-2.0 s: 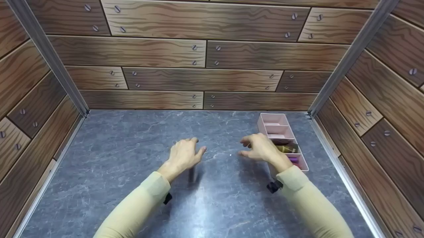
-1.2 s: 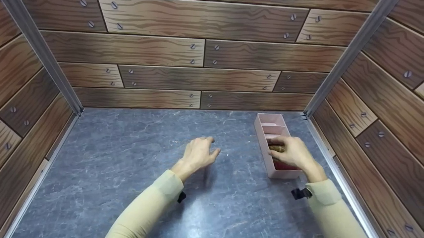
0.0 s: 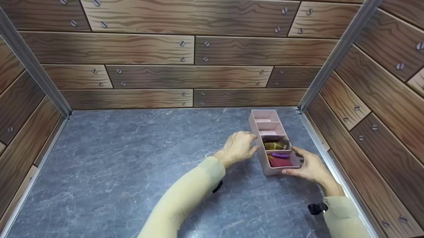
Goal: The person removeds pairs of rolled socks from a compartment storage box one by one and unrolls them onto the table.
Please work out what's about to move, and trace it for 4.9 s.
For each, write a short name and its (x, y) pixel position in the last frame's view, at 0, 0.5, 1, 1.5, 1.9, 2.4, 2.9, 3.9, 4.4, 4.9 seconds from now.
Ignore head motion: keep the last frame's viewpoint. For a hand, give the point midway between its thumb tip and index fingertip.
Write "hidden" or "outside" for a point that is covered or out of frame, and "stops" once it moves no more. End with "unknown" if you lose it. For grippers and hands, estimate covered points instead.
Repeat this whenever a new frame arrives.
yellow and brown plaid pair of socks: (275, 145) (275, 145) (275, 145) (275, 145) (279, 145) (280, 145) (279, 145) (282, 136) (274, 131) (259, 132)
left hand: (262, 145) (269, 147) (272, 146) (273, 147) (274, 148) (275, 147) (274, 148) (280, 137) (272, 133) (257, 133)

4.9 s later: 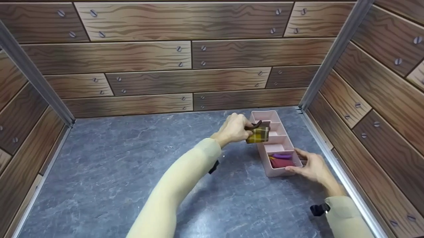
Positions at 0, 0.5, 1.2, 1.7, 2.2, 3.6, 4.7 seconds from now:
yellow and brown plaid pair of socks: (258, 134) (238, 139) (208, 157) (198, 166) (197, 166) stops
left hand: (257, 135) (238, 140) (210, 157) (200, 164) (200, 165) (198, 154) (201, 168)
right hand: (294, 160) (295, 159) (295, 159) (293, 160) (259, 154) (206, 168) (206, 166)

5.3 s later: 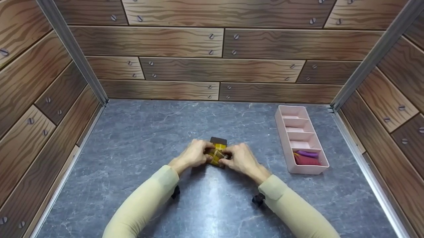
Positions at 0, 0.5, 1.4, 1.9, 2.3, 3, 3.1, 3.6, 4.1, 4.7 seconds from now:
yellow and brown plaid pair of socks: (217, 153) (217, 154) (219, 157) (219, 156) (218, 156) (222, 157) (222, 157) (222, 159) (225, 164) (218, 167)
left hand: (220, 155) (218, 154) (219, 156) (225, 157) (220, 160) (223, 155) (223, 155) (222, 155) (224, 162) (222, 157)
right hand: (226, 159) (226, 162) (230, 150) (228, 150) (229, 150) (235, 159) (237, 160) (226, 150) (225, 156) (230, 161)

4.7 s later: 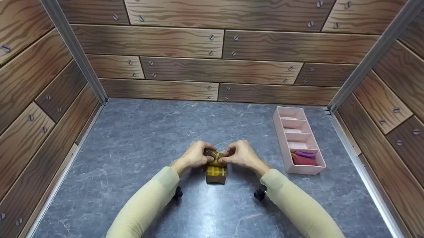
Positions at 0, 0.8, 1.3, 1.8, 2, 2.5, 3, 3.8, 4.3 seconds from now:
left hand: (221, 156) (218, 156) (216, 165) (222, 179) stops
right hand: (228, 161) (224, 159) (224, 159) (224, 159) (223, 159) (223, 156) (223, 151) (223, 153) (224, 148)

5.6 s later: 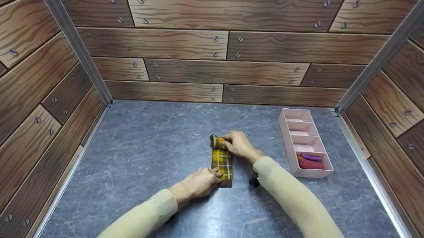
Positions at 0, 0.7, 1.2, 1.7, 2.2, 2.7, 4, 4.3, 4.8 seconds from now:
right hand: (227, 143) (228, 143) (229, 139) (228, 140) (229, 135) (230, 136) (232, 130) stops

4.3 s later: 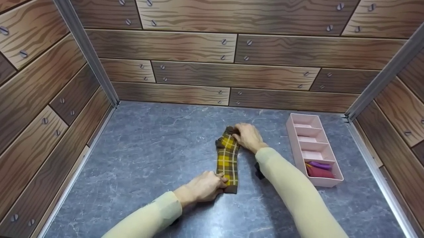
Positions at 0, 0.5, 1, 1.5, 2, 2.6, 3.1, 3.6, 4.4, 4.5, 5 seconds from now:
yellow and brown plaid pair of socks: (227, 159) (228, 162) (228, 168) (227, 167) (228, 168) (224, 168) (218, 163) (215, 159) (211, 159) (211, 159) (211, 162)
left hand: (231, 190) (231, 196) (228, 209) (238, 195) (235, 198) (217, 195) (202, 187) (194, 176) (185, 162) stops
right hand: (239, 135) (239, 134) (240, 134) (237, 133) (243, 136) (249, 141) (252, 145) (253, 150) (249, 156) (247, 156) (248, 172)

